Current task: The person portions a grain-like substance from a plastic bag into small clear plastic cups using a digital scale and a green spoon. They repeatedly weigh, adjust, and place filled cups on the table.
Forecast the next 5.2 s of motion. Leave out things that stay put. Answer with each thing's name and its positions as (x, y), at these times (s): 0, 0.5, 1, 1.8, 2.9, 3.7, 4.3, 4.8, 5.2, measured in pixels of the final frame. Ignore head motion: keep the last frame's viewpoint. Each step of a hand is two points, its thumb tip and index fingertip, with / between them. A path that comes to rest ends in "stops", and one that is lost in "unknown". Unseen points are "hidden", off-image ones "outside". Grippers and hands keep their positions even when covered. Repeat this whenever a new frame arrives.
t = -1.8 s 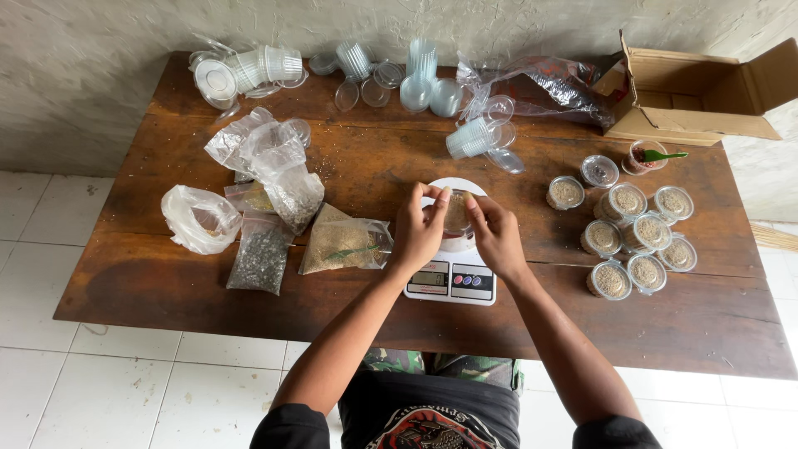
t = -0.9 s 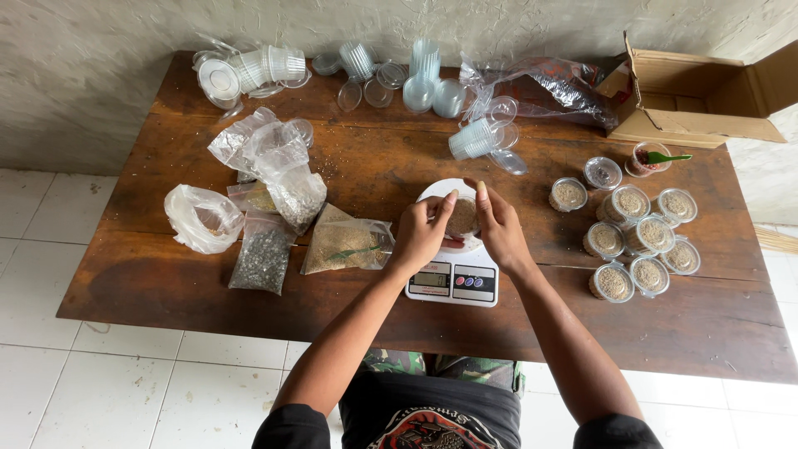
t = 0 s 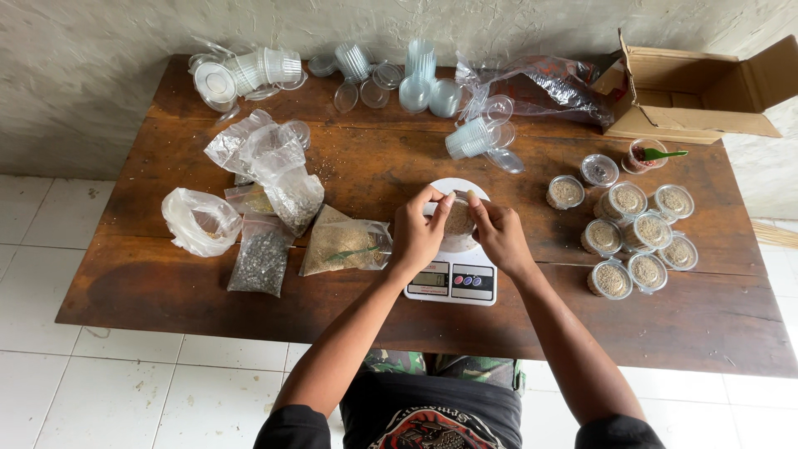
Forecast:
lidded clear cup full of grain: (458, 218) (468, 224) (555, 204) (571, 184) stops
small clear plastic cup: hidden hidden hidden hidden hidden (492, 139) (463, 193) (452, 219) (461, 223)
clear round plastic lid: hidden hidden hidden hidden hidden hidden hidden (479, 168) (452, 166)
left hand: (451, 197)/(448, 208) (459, 209)/(454, 211) (476, 223)/(468, 218) (418, 238)/(420, 235) (478, 143)/(462, 112) (480, 151)/(462, 108) (465, 213)/(484, 148) (469, 245)/(458, 186) (469, 244)/(432, 169)
right hand: (470, 198)/(470, 231) (459, 246)/(462, 194) (540, 217)/(565, 177) (554, 196)/(581, 160) (490, 153)/(487, 152) (498, 142)/(498, 143) (484, 205)/(477, 203) (473, 219)/(474, 213) (481, 218)/(481, 205)

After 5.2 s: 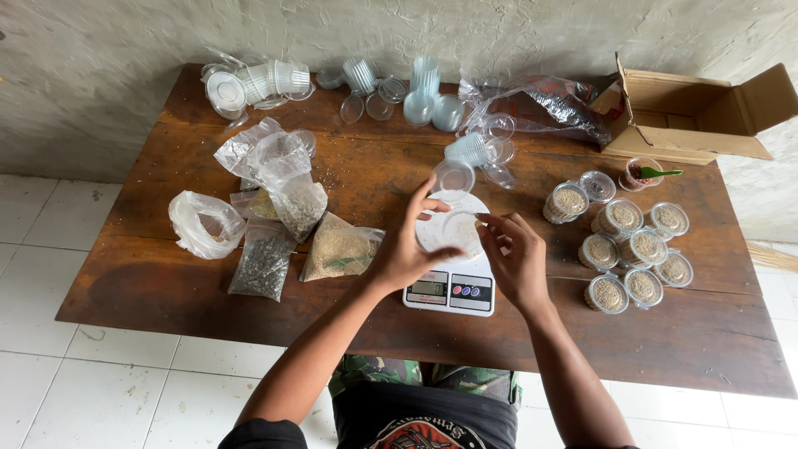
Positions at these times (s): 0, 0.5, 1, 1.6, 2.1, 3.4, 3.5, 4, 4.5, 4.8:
clear round plastic lid: (454, 177) (426, 233) (412, 204) stops
green plastic spoon: (344, 259) (344, 259) hidden hidden hidden (391, 251) (390, 251) (391, 250) (393, 249) (410, 242)
left hand: (468, 253)/(434, 180) (433, 229)/(419, 215) (419, 204)/(416, 190) (413, 205)/(413, 191) stops
right hand: (481, 228)/(481, 216) (480, 219)/(475, 204) (465, 207)/(466, 194) (376, 258)/(377, 263) (384, 256)/(385, 261) (407, 243)/(406, 248) (408, 243)/(408, 247) (414, 242)/(411, 247) (425, 238)/(420, 245) (445, 232)/(440, 241)

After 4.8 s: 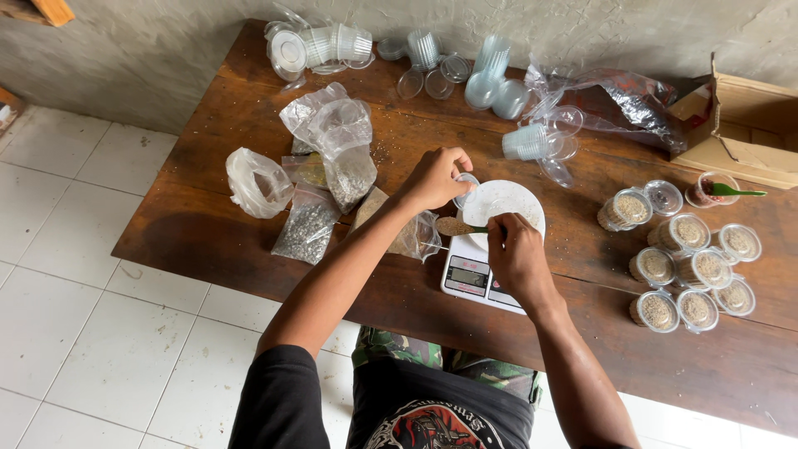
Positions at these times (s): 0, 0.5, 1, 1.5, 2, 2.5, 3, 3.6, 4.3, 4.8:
green plastic spoon: (461, 227) (518, 212) (515, 215) (518, 211) (526, 206) (526, 210) (524, 206) (433, 235) (423, 236) (416, 236)
left hand: (468, 185)/(470, 170) (467, 186)/(469, 171) (468, 186)/(470, 170) (467, 188)/(468, 171) (482, 178)/(467, 158) (465, 178)/(457, 160) (452, 173)/(440, 174) (416, 244)/(405, 202) (396, 260)/(362, 202) (385, 256)/(359, 207)
right hand: (498, 222)/(490, 230) (557, 213)/(553, 224) (551, 216)/(547, 225) (546, 210)/(545, 215) (546, 210)/(547, 216) (549, 213)/(549, 216) (554, 211)/(553, 213) (455, 242)/(452, 240) (427, 233)/(429, 242) (431, 236)/(430, 241)

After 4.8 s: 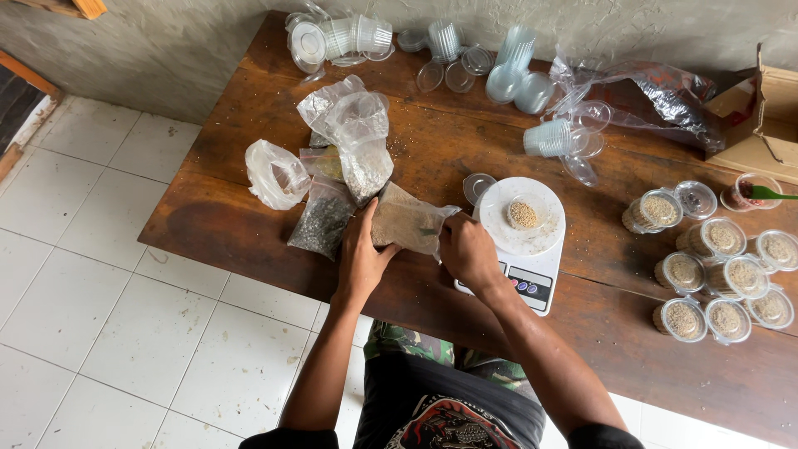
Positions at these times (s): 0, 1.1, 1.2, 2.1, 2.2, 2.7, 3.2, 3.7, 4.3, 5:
green plastic spoon: (431, 231) (449, 223) (451, 222) (467, 218) (482, 216) (545, 207) (546, 206) (545, 207) (552, 201) (453, 229)
plastic bag of tan grain: (405, 221) (404, 218) (404, 217) (406, 215) (409, 216) (416, 216) (423, 214) (424, 214) (424, 216) (411, 220)
left hand: (399, 250)/(375, 201) (418, 249)/(379, 200) (418, 250)/(379, 201) (419, 248)/(379, 199) (419, 249)/(380, 201) (421, 248)/(383, 202) (423, 247)/(384, 201) (424, 247)/(384, 200) (424, 248)/(384, 202) (414, 251)/(382, 204)
right hand: (446, 232)/(445, 237) (462, 217)/(465, 221) (468, 215)/(467, 220) (500, 213)/(495, 222) (518, 212)/(511, 220) (587, 206)/(581, 220) (580, 208)/(575, 218) (574, 203)/(573, 211) (573, 206)/(574, 214) (471, 230)/(469, 229)

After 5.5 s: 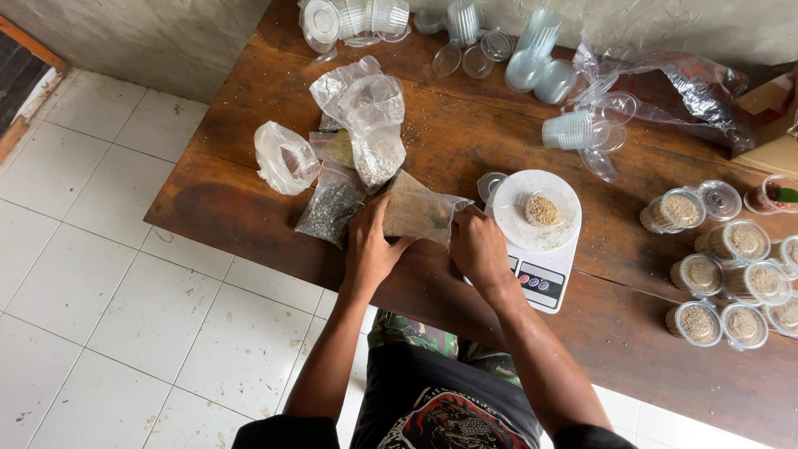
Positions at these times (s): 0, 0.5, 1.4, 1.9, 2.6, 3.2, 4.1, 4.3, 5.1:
green plastic spoon: (441, 222) (445, 221) (471, 221) (474, 218) (530, 207) (562, 206) (567, 200) stops
left hand: (411, 242)/(391, 194) (423, 241)/(392, 192) (423, 241)/(392, 194) (424, 240)/(393, 192) (421, 243)/(394, 193) (425, 237)/(396, 191) stops
right hand: (456, 225)/(455, 229) (461, 218)/(462, 219) (495, 218)/(488, 225) (502, 213)/(496, 224) (568, 211)/(559, 221) (603, 211)/(593, 219) (598, 202)/(598, 208) stops

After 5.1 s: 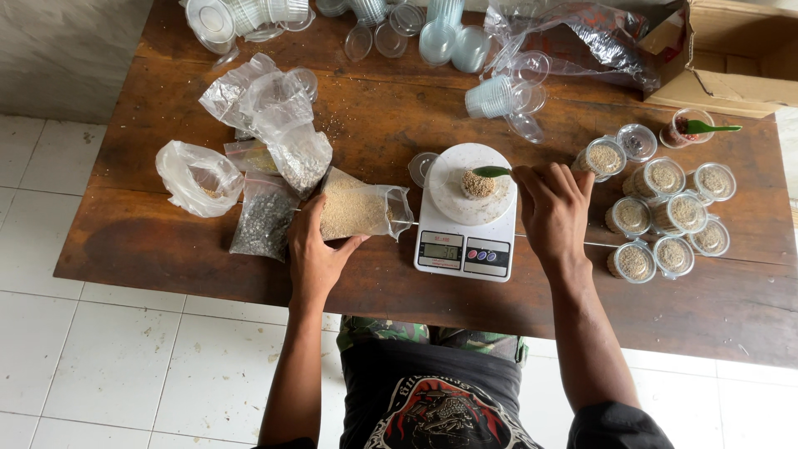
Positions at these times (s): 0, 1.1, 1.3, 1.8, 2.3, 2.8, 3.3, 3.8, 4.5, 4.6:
green plastic spoon: (494, 171) hidden hidden (397, 210) (401, 208) (406, 206) (408, 203) (412, 203) (469, 179) (479, 176)
right hand: (517, 172)/(518, 179) (387, 215)/(390, 224) (391, 210)/(392, 215) (409, 203)/(405, 208) (418, 197)/(414, 204) (422, 195)/(421, 203) (429, 191)/(426, 200) (437, 191)/(435, 199) (501, 171)/(497, 182) (511, 169)/(508, 182)

